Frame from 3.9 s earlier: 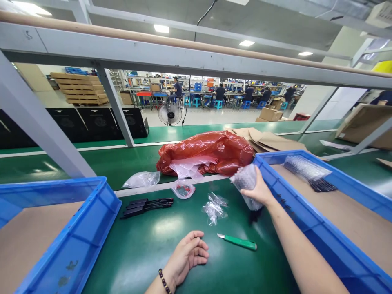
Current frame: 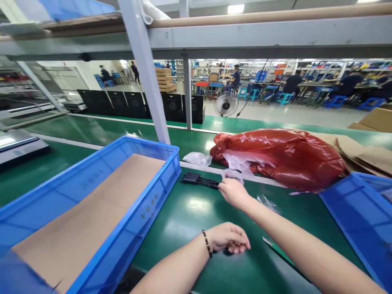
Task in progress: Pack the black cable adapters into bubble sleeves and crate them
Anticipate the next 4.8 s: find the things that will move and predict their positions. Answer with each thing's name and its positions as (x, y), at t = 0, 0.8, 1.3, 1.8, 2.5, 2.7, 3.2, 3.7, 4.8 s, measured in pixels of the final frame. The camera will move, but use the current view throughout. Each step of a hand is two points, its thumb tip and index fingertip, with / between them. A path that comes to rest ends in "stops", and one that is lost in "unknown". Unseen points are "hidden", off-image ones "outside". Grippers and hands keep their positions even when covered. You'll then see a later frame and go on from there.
green utility knife: (279, 252) (278, 249) (278, 247) (250, 213) hidden hidden hidden hidden hidden
black cable adapter: (205, 182) (222, 209) (232, 224) (232, 224) (233, 225) (233, 225) (233, 225) (233, 225) (229, 210)
left hand: (248, 242)/(248, 247) (215, 198)/(225, 202) (224, 203)/(238, 214) (227, 203)/(237, 216) (228, 206)/(236, 215) (229, 206)/(236, 215) (228, 206)/(236, 214) (228, 206)/(235, 214) (234, 216)/(231, 212)
right hand: (222, 187)/(222, 190) (240, 222)/(244, 227) (274, 248)/(278, 250) (247, 211)/(243, 212) (242, 209)/(244, 219) (240, 208)/(245, 220) (241, 209)/(245, 220) (241, 208)/(246, 220) (247, 176)/(247, 174)

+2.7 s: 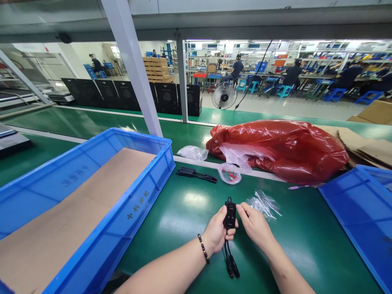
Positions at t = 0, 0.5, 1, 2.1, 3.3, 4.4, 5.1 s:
green utility knife: hidden hidden hidden hidden (271, 224) (271, 235) hidden
black cable adapter: (229, 223) (229, 223) (229, 223) (224, 206) (248, 228) (249, 231) (281, 237)
clear bubble sleeve: hidden hidden hidden hidden (272, 198) (260, 215) (277, 216)
left hand: (225, 203)/(233, 212) (224, 203)/(232, 211) (224, 203)/(232, 212) (231, 214)/(228, 209) (241, 233)/(244, 231) (247, 237)/(247, 222) (245, 230)/(243, 223)
right hand: (237, 205)/(243, 218) (238, 206)/(242, 218) (238, 206)/(243, 218) (245, 170)/(245, 168) (269, 197)/(271, 206) (252, 220)/(258, 231) (275, 213)/(279, 226)

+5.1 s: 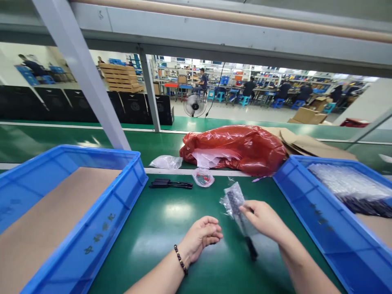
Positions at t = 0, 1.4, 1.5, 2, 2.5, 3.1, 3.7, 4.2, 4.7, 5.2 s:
green utility knife: hidden hidden hidden hidden hidden hidden hidden (263, 200) (256, 205) (249, 211)
black cable adapter: (243, 226) (293, 217) stops
clear bubble sleeve: (238, 208) (294, 207) stops
black cable adapter: (167, 185) (159, 185) (159, 186) (194, 209) (199, 224) (204, 228) (204, 227) (203, 218) (199, 212) (204, 220)
left hand: (218, 229)/(217, 223) (216, 230)/(217, 232) (215, 228)/(215, 229) (197, 206)/(197, 206) (196, 206)/(208, 211) (202, 209)/(211, 217) (202, 209)/(209, 218) (212, 226)/(208, 216) (207, 219)/(207, 213) (210, 229)/(215, 218)
right hand: (241, 207)/(246, 217) (175, 187)/(176, 186) (176, 187)/(176, 187) (211, 220)/(215, 228) (216, 214)/(216, 215) (215, 210)/(218, 217) (219, 207)/(227, 221) (230, 187)/(236, 186) (219, 162)/(219, 161) (240, 181)/(237, 181)

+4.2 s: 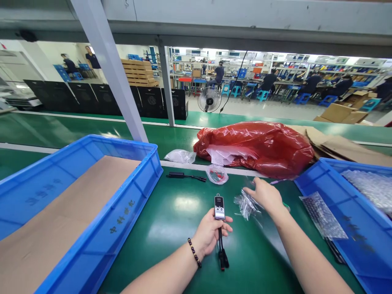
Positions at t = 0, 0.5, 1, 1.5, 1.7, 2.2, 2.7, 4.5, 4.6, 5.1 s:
green utility knife: (283, 204) (276, 209) (267, 214) (257, 219) (258, 218) (259, 229) (254, 233) (378, 245) (374, 234) hidden
black cable adapter: (219, 216) (214, 208) (222, 218) (224, 220) (233, 227) (232, 230) (225, 220) (325, 229) (325, 230) (323, 227)
clear bubble sleeve: hidden hidden (254, 206) (251, 194) (250, 195) (240, 197) (231, 201) (318, 212) (318, 215) (320, 214)
left hand: (226, 224)/(222, 213) (222, 217)/(221, 210) (225, 227)/(231, 216) (227, 228)/(232, 220) (231, 236)/(237, 227) (234, 235)/(233, 209) (230, 221)/(231, 220) (233, 228)/(232, 226) (232, 226)/(231, 226) (228, 222)/(227, 226)
right hand: (246, 186)/(252, 186) (235, 159)/(234, 158) (260, 182)/(256, 181) (250, 192)/(254, 200) (250, 194)/(254, 202) (241, 204)/(247, 216) (235, 210)/(242, 220) (315, 206)/(322, 212) (303, 194)/(311, 200) (190, 179)/(191, 179)

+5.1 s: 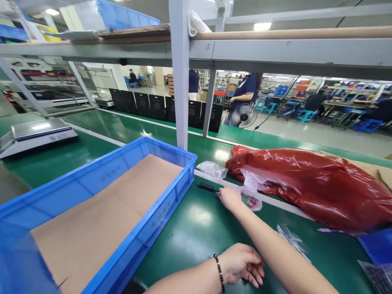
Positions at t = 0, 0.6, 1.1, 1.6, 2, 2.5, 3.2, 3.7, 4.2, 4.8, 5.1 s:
green utility knife: hidden hidden hidden (317, 284) (316, 285) hidden hidden (351, 286) (338, 284) (320, 282) (310, 281)
black cable adapter: (209, 189) (238, 225) (251, 246) (256, 251) (256, 250) (256, 251) (256, 252) (257, 249) (256, 238) (261, 246) (260, 245)
clear bubble sleeve: hidden hidden hidden hidden hidden hidden hidden hidden hidden (289, 228) (280, 230)
left hand: (264, 259)/(262, 263) (238, 218)/(237, 220) (243, 224)/(256, 236) (250, 230)/(256, 241) (251, 231)/(255, 240) unknown
right hand: (221, 194)/(222, 195) (250, 256)/(260, 269) (276, 239)/(272, 240) (265, 237)/(264, 245) (265, 237)/(264, 246) (265, 236)/(266, 249) (263, 235)/(265, 249) (284, 240)/(289, 253) (288, 188)/(289, 186) (315, 220)/(317, 225) (282, 235)/(281, 242)

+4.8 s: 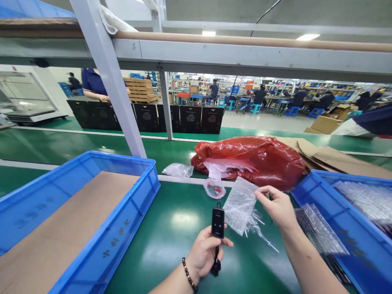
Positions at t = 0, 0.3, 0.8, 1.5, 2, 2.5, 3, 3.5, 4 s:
green utility knife: (259, 240) (251, 242) (255, 244) (262, 246) (298, 253) (334, 259) (369, 266) (299, 249) (299, 249)
black cable adapter: (217, 230) (217, 229) (227, 241) (235, 231) (223, 250) (286, 242) (318, 246) hidden hidden
clear bubble sleeve: (241, 205) (235, 210) (238, 209) (243, 213) (223, 235) (276, 222) (310, 224) (309, 218) (298, 219)
left hand: (222, 240)/(226, 228) (222, 237)/(227, 227) (231, 247)/(231, 227) (235, 249)/(232, 235) (231, 245)/(231, 236) (230, 241)/(230, 238) (233, 244)/(234, 243) (233, 244)/(235, 245) (232, 242)/(233, 242)
right hand: (255, 191)/(258, 195) (236, 213)/(238, 220) (239, 215)/(244, 225) (240, 225)/(245, 235) (225, 241)/(229, 245) (279, 221)/(283, 229) (308, 223)/(315, 224) (300, 224)/(312, 219) (295, 222)/(305, 203)

